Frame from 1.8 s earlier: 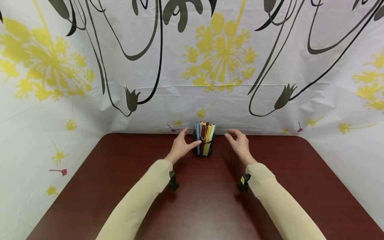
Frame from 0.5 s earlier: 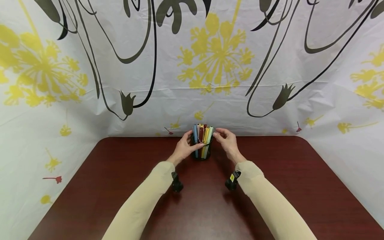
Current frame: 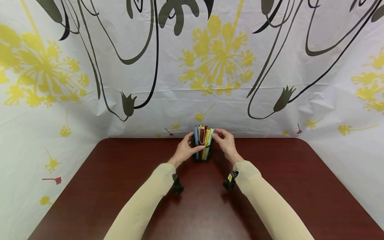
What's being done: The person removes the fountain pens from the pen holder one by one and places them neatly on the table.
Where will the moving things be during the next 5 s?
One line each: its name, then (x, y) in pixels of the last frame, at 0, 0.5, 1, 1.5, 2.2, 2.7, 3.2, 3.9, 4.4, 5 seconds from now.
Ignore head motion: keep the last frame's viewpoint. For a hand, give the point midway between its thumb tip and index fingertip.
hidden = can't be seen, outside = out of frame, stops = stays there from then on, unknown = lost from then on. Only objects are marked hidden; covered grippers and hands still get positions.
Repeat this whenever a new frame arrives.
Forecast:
mint green fountain pen: (210, 138) (209, 139) (210, 138) (213, 135) (233, 132) (234, 148) (235, 153) (235, 157) stops
right hand: (217, 132) (215, 132) (215, 131) (221, 124) (244, 119) (241, 134) (240, 139) (237, 144) (236, 146) (235, 147)

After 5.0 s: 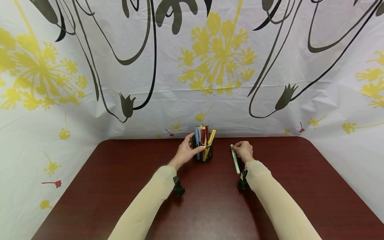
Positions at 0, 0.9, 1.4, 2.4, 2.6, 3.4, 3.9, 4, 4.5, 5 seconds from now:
right hand: (236, 147) (237, 147) (238, 147) (242, 140) (238, 136) (217, 132) stops

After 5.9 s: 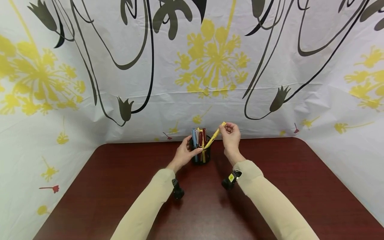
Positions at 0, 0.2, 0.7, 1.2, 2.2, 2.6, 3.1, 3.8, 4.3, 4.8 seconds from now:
yellow fountain pen: (214, 137) (217, 135) (226, 132) (234, 137) (243, 145) (245, 149) (246, 151) (244, 156) (243, 158) (243, 159)
right hand: (226, 125) (230, 123) (239, 120) (244, 123) (251, 130) (252, 133) (252, 137) (248, 142) (246, 144) (243, 146)

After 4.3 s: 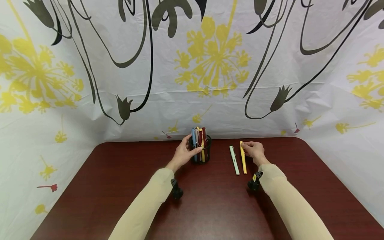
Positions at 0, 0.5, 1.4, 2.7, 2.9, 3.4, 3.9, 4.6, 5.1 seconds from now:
right hand: (246, 144) (243, 146) (242, 148) (244, 148) (244, 148) (244, 148) (244, 148) (247, 145) (239, 137)

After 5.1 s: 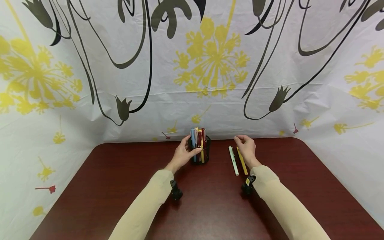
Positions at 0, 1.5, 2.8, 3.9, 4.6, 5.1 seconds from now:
dark red fountain pen: (199, 141) (199, 141) (199, 142) (206, 134) (222, 133) (234, 139)
right hand: (238, 137) (203, 136) (203, 136) (217, 125) (235, 121) (244, 124)

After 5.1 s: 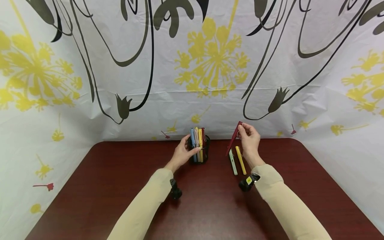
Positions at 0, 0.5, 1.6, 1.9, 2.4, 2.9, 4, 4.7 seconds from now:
dark red fountain pen: (233, 139) (245, 147) (250, 159) stops
right hand: (243, 124) (251, 132) (252, 145) (250, 147) (249, 148) (249, 148) (251, 148) (258, 143)

